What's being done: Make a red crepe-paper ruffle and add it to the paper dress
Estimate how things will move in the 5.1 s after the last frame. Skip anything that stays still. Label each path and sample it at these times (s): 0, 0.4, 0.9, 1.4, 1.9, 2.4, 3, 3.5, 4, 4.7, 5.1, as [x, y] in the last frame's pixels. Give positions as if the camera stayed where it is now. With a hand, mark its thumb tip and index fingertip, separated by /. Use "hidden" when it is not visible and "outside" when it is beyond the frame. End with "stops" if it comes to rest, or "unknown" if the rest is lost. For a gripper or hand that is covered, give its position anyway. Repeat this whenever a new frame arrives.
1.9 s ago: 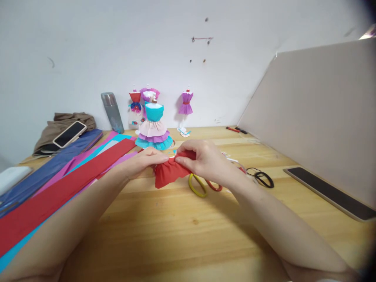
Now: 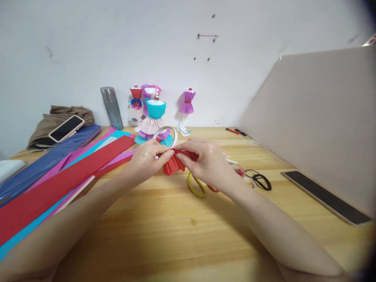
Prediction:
red crepe-paper ruffle: [176, 162] [176, 162] [177, 162] [177, 162] [177, 160] [177, 161] [182, 164] [184, 166] [184, 168] [179, 173] [180, 178]
curled white tape strip: [166, 137] [166, 136] [166, 137] [167, 138] [163, 135] [164, 136] [167, 136] [170, 139] [172, 141] [175, 153] [174, 156]
left hand: [171, 150]/[167, 161] [172, 150]/[164, 164] [173, 150]/[167, 164] [173, 151]/[167, 165] [171, 150]/[163, 160] [171, 150]/[164, 160] [169, 152]/[164, 159] [172, 155]/[163, 164] [175, 160]/[164, 168] [169, 162]/[163, 167] [171, 168]/[159, 175]
right hand: [179, 153]/[171, 154] [178, 152]/[171, 152] [180, 151]/[178, 152] [180, 151]/[176, 151] [177, 153]/[173, 150] [179, 151]/[175, 146] [182, 154]/[181, 154] [186, 147]/[187, 152] [184, 148]/[187, 146] [179, 155]/[175, 152] [182, 161]/[184, 158]

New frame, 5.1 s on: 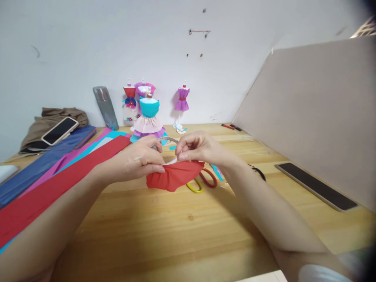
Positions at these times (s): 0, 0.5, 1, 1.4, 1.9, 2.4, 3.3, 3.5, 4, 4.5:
red crepe-paper ruffle: [175, 175] [178, 178] [176, 177] [173, 169] [167, 166] [166, 168] [160, 165] [160, 166] [157, 170] [160, 173]
curled white tape strip: [169, 154] [171, 162] [170, 161] [166, 157] [162, 150] [162, 151] [151, 152] [152, 152] [154, 155] [159, 158]
left hand: [166, 166]/[154, 174] [170, 174]/[163, 177] [169, 172]/[160, 178] [166, 169]/[165, 172] [164, 162]/[168, 161] [165, 162]/[170, 158] [161, 158]/[151, 167] [161, 159]/[154, 167] [162, 165]/[159, 168] [164, 177]/[165, 170]

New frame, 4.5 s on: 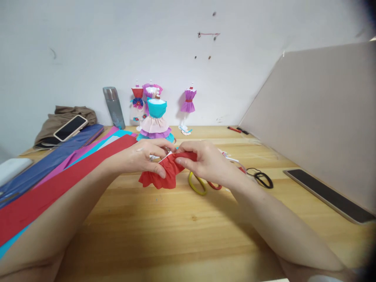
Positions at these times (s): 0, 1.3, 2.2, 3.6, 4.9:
red crepe-paper ruffle: [166, 172] [169, 169] [172, 164] [169, 161] [155, 163]
curled white tape strip: [165, 157] [168, 157] [171, 153] [169, 149] hidden
left hand: [170, 175]/[171, 169] [173, 174]/[171, 173] [173, 165]/[169, 171] [174, 161]/[167, 166] [169, 152]/[154, 158]
right hand: [178, 159]/[180, 164] [176, 156]/[179, 161] [174, 154]/[183, 157] [178, 151]/[176, 154] [172, 162]/[166, 168]

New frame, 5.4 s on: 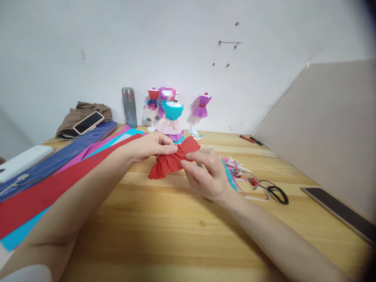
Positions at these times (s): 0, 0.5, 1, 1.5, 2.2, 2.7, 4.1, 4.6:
red crepe-paper ruffle: [172, 160] [176, 167] [175, 168] [175, 167] [181, 168] [186, 170] [186, 145] [187, 140]
curled white tape strip: hidden [177, 155] [181, 152] [180, 151] [182, 152] [182, 152] [179, 132] [176, 129]
left hand: [183, 151]/[168, 156] [175, 168]/[171, 169] [177, 169]/[174, 171] [179, 168]/[175, 171] [184, 168]/[182, 174] unknown
right hand: [185, 165]/[180, 166] [197, 146]/[191, 144] [188, 159]/[193, 163] [187, 160]/[186, 164] [184, 158]/[193, 159] [184, 162]/[198, 159] [195, 151]/[188, 142] [188, 148]/[191, 144]

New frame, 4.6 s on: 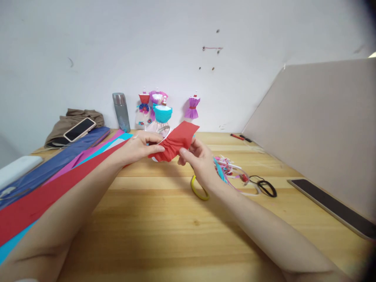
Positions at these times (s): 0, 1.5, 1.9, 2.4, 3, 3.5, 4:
red crepe-paper ruffle: [176, 143] [169, 186] [163, 184] [168, 177] [175, 175] [172, 188] [182, 170]
curled white tape strip: [165, 132] [173, 175] [164, 172] [171, 167] [172, 164] [170, 176] [171, 165]
left hand: [168, 150]/[165, 155] [170, 185]/[166, 184] [171, 154]/[166, 167] [164, 157]/[163, 160] [162, 147]/[159, 154] [189, 178]/[162, 178] [185, 148]/[181, 163]
right hand: [177, 150]/[180, 146] [180, 175]/[176, 180] [180, 177]/[178, 179] [187, 172]/[184, 174] [187, 165]/[187, 168] [182, 170]/[182, 172] [201, 131]/[196, 136]

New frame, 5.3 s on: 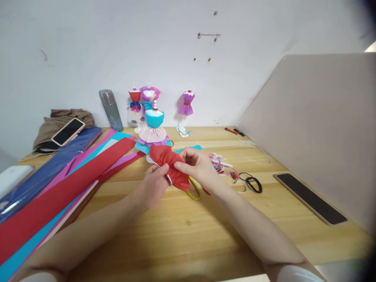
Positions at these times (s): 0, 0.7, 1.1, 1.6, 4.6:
scissors with yellow and red handles: [196, 187] [196, 187] [196, 187] [196, 187] [188, 174]
right hand: [169, 165]/[181, 164] [170, 165]/[180, 167] [170, 164]/[178, 165] [178, 153]/[182, 162] [188, 177]/[181, 171]

